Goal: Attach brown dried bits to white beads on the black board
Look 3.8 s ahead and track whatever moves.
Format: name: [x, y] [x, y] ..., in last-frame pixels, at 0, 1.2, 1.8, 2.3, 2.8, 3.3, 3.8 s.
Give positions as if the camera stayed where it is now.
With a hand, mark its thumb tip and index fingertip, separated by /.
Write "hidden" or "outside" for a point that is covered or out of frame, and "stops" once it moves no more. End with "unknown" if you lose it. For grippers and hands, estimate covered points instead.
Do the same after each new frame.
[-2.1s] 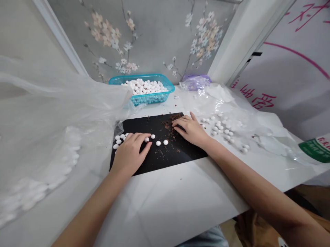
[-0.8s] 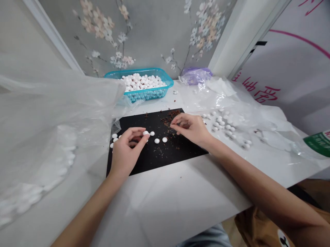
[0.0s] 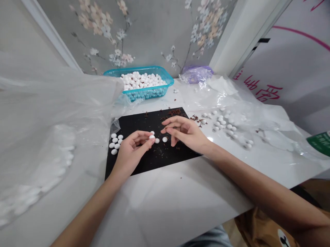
white bead: [152, 137] [159, 141] [160, 142] [160, 141] [159, 141] stops
left hand: [155, 139]/[153, 137] [162, 142]/[161, 138] [161, 143]/[162, 140] [160, 142]/[162, 141] [158, 140]/[161, 140] [158, 140]/[161, 140] [158, 144]/[156, 139]
right hand: [166, 129]/[164, 127] [163, 137]/[161, 135] [163, 137]/[162, 137] [163, 134]/[162, 137] [162, 137]/[160, 137] [162, 136]/[162, 138] [161, 142]/[164, 145]

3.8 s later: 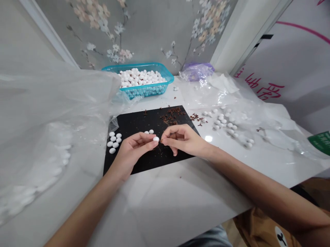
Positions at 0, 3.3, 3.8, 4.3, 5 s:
white bead: [156, 139] [145, 133] [144, 140] stops
left hand: [157, 143]/[155, 138] [148, 142]/[149, 141] [117, 134]/[112, 135] [121, 135]/[125, 133] [152, 140]/[153, 136]
right hand: [160, 141]/[163, 144] [170, 103]/[167, 100] [172, 111]/[168, 113] [174, 109]/[171, 111] [168, 139]/[167, 138]

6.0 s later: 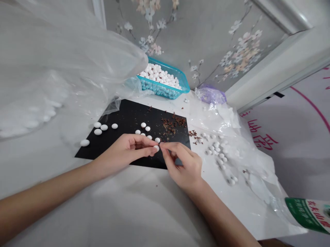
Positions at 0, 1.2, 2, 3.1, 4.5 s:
white bead: [156, 148] [156, 150] [139, 128] [124, 129] [124, 129]
left hand: [157, 150]/[160, 148] [157, 152]/[159, 152] [140, 129]/[140, 129] [113, 137]/[114, 136] [155, 157]/[158, 153]
right hand: [168, 149]/[160, 150] [158, 155]/[159, 148] [173, 129]/[173, 130] [180, 128]/[180, 127] [161, 149]/[158, 151]

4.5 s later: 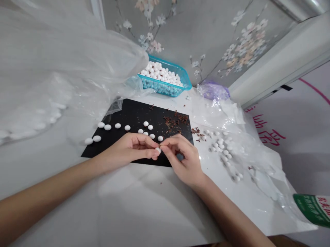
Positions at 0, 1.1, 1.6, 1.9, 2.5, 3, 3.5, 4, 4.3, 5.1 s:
white bead: [158, 150] [157, 148] [156, 146] [153, 134] [130, 120] [136, 127] stops
white bead: [118, 126] [118, 126] [118, 126] [118, 126] [118, 126] [116, 126] [148, 134] [156, 144] [155, 146] [154, 148]
left hand: [159, 154]/[161, 151] [158, 151]/[160, 150] [157, 150]/[158, 149] [154, 137]/[151, 137] [133, 124]/[132, 123] [114, 126]/[112, 122] [149, 134]/[146, 136] [155, 148]/[155, 147] [155, 150]/[154, 152] [154, 154]/[151, 155]
right hand: [164, 147]/[161, 149] [161, 152]/[158, 147] [160, 151]/[156, 148] [190, 126]/[189, 124] [196, 129]/[193, 130] [199, 122]/[197, 124] [172, 139]/[170, 139] [163, 149]/[162, 151] [162, 150]/[160, 151] [160, 152]/[153, 150]

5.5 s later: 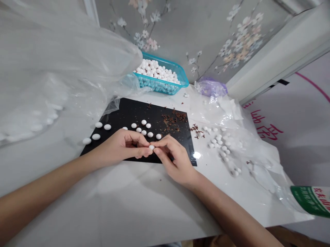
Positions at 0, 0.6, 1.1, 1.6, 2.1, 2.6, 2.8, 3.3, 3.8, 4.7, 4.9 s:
white bead: [152, 147] [140, 128] hidden hidden hidden hidden hidden hidden hidden hidden hidden
white bead: [98, 125] hidden hidden hidden hidden [124, 140] [135, 141] [152, 149] stops
brown dried bit: hidden hidden hidden hidden hidden hidden [175, 129] [167, 138] [158, 144] [156, 143] hidden
left hand: [152, 153]/[149, 155] [140, 131]/[140, 129] [129, 123]/[124, 124] [113, 118]/[105, 119] [119, 122]/[111, 130] [130, 119]/[124, 140] [142, 134]/[135, 141] [157, 155]/[153, 150] [158, 150]/[159, 151] [156, 150]/[158, 150] [156, 150]/[157, 152]
right hand: [157, 149]/[151, 149] [195, 125]/[191, 125] [191, 127]/[191, 130] [199, 120]/[198, 125] [199, 120]/[199, 124] [188, 127]/[186, 129] [181, 132]/[178, 133] [173, 140]/[170, 140] [164, 147]/[160, 147] [157, 151]/[157, 149] [157, 152]/[156, 150]

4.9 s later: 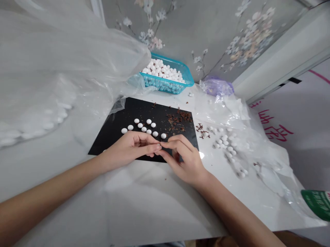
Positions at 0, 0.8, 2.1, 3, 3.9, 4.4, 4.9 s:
white bead: [159, 146] [159, 144] [127, 110] stops
white bead: hidden hidden hidden [164, 152] [163, 146] [162, 144] [160, 142]
brown dried bit: hidden hidden [196, 121] [169, 145] [166, 142] [163, 142] hidden
right hand: [163, 150]/[162, 149] [169, 146]/[170, 144] [199, 121]/[197, 125] [176, 145]/[171, 146] [168, 148]/[169, 145] [167, 148]/[165, 145] [168, 147]/[161, 143]

